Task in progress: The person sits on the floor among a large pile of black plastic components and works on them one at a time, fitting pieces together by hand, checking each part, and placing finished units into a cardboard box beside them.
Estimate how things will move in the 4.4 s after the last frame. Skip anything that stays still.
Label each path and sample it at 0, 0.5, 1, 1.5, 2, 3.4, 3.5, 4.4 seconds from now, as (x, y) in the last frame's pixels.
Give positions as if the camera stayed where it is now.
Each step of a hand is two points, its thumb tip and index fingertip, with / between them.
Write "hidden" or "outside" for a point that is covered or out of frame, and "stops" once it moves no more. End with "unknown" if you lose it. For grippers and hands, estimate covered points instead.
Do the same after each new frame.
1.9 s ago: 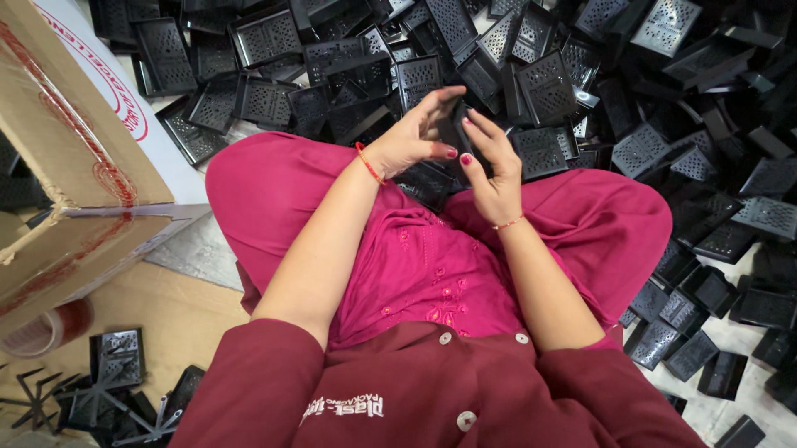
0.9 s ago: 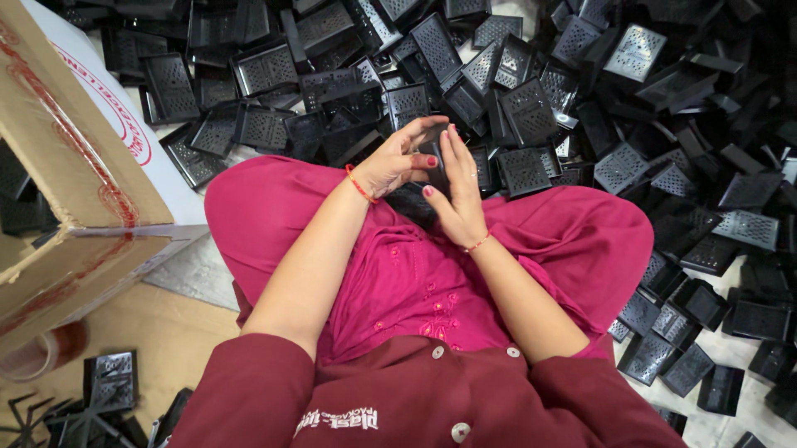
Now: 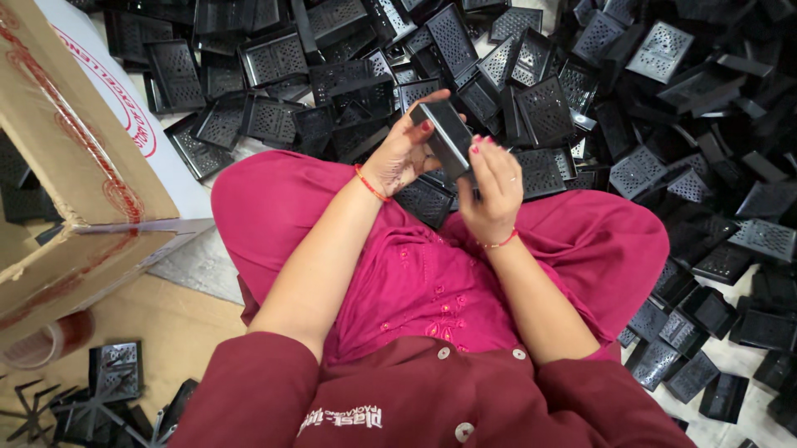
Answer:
black plastic case: (445, 137) (443, 133) outside hidden hidden hidden hidden hidden
black perforated plastic case half: hidden hidden hidden hidden hidden (470, 109) (465, 106) (422, 121)
black perforated plastic tray: hidden hidden (418, 187) (414, 181) (437, 151) hidden hidden hidden
left hand: (426, 120)/(445, 92) (435, 119)/(434, 112) (48, 161)/(13, 162) (187, 142)/(166, 112) (365, 143)/(370, 102) (468, 146)/(459, 106) (466, 140)/(454, 101) (395, 90)/(433, 85)
right hand: (470, 172)/(474, 147) (459, 169)/(468, 143) (439, 172)/(444, 157) (420, 209)/(414, 179) (443, 183)/(448, 152) (501, 145)/(496, 147) (504, 145)/(496, 145) (474, 57)/(495, 28)

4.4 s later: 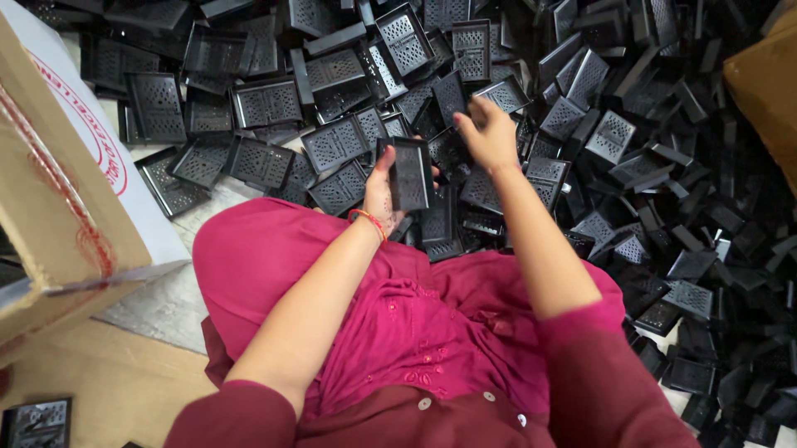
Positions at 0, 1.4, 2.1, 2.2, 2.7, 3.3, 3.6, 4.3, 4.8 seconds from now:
black perforated plastic case half: (407, 174) (444, 203) (438, 198) (436, 193) (433, 199) (436, 202) (433, 199) (438, 208) (433, 195)
black plastic case lid: hidden (455, 206) (445, 196) (443, 192) (440, 197) (450, 206) (466, 209) (447, 209) (437, 194)
left hand: (385, 145)/(418, 142) (440, 224)/(451, 173) (426, 190)/(429, 158) (421, 184)/(425, 156) (429, 194)/(433, 155) (436, 217)/(447, 170) (435, 215)/(444, 168) (438, 220)/(447, 176) (410, 180)/(433, 154)
right hand: (455, 119)/(475, 96) (458, 232)/(457, 203) (436, 237)/(463, 199) (443, 229)/(458, 203) (439, 237)/(455, 209) (450, 228)/(459, 200) (455, 225)/(471, 198) (447, 231)/(451, 194) (450, 225)/(469, 199)

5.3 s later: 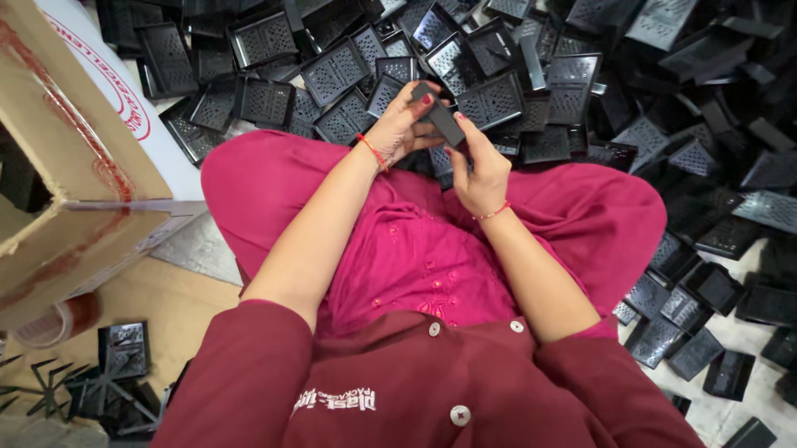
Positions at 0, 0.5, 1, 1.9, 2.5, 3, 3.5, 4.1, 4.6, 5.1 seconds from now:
black perforated plastic case half: hidden hidden hidden (377, 58) (383, 72) (394, 86) (393, 88) (434, 36) (422, 69) (396, 58)
left hand: (427, 96)/(435, 89) (441, 114)/(413, 102) unknown
right hand: (454, 146)/(463, 114) (449, 144)/(453, 126) (433, 162)/(444, 129) (438, 151)/(444, 122) (457, 93)/(462, 68) unknown

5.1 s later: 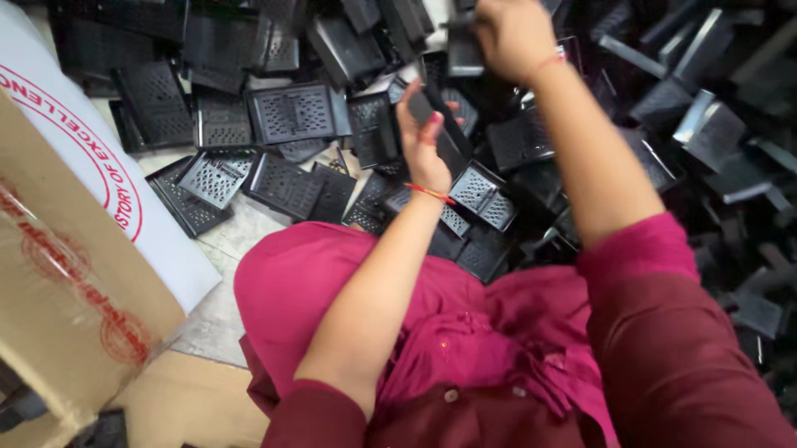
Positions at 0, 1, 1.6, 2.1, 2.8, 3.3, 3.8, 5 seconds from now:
black perforated plastic case half: (440, 129) (489, 243) (493, 258) (495, 256) (492, 252) (470, 219) outside hidden
left hand: (437, 113)/(418, 80) (498, 240)/(512, 188) (488, 269)/(497, 206) (491, 269)/(497, 209) (481, 234)/(484, 193) (465, 183)/(458, 178) outside (424, 144)/(419, 131)

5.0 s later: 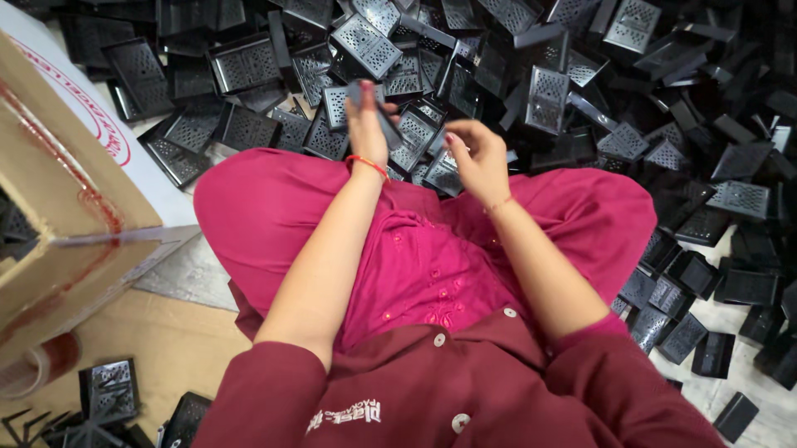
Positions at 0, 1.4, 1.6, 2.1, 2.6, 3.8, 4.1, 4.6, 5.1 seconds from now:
black perforated plastic case half: (376, 115) (433, 148) (439, 147) (437, 147) (439, 149) (423, 125) (416, 139) outside hidden
left hand: (372, 87)/(374, 87) (426, 135)/(442, 106) (433, 151)/(439, 104) (436, 156)/(439, 112) (437, 162)/(438, 117) (403, 109)/(415, 103) (400, 116)/(384, 117) outside (408, 142)/(403, 119)
right hand: (446, 139)/(443, 129) (457, 165)/(464, 127) (454, 167)/(455, 134) (453, 164)/(449, 131) (460, 168)/(452, 136) (446, 160)/(457, 133) (430, 173)/(433, 156) (420, 179)/(419, 166) (425, 174)/(427, 140)

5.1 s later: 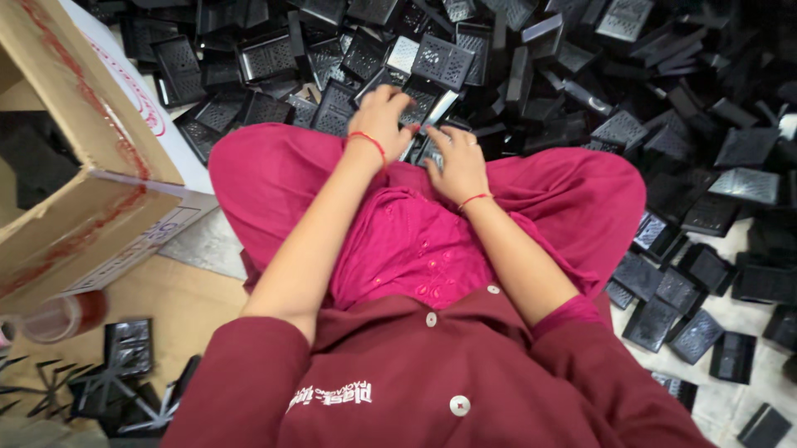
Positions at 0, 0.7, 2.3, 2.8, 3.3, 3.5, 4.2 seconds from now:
black perforated plastic case half: (421, 102) (414, 91) (423, 126) (428, 134) (430, 132) (425, 128) (437, 127)
left hand: (410, 129)/(406, 107) (411, 118)/(387, 79) (400, 83)/(436, 94) (408, 92)/(443, 105) (408, 90)/(445, 103) (406, 87)/(438, 97) (443, 135)/(454, 107)
right hand: (428, 162)/(430, 128) (434, 136)/(465, 95) (435, 10)/outside unknown

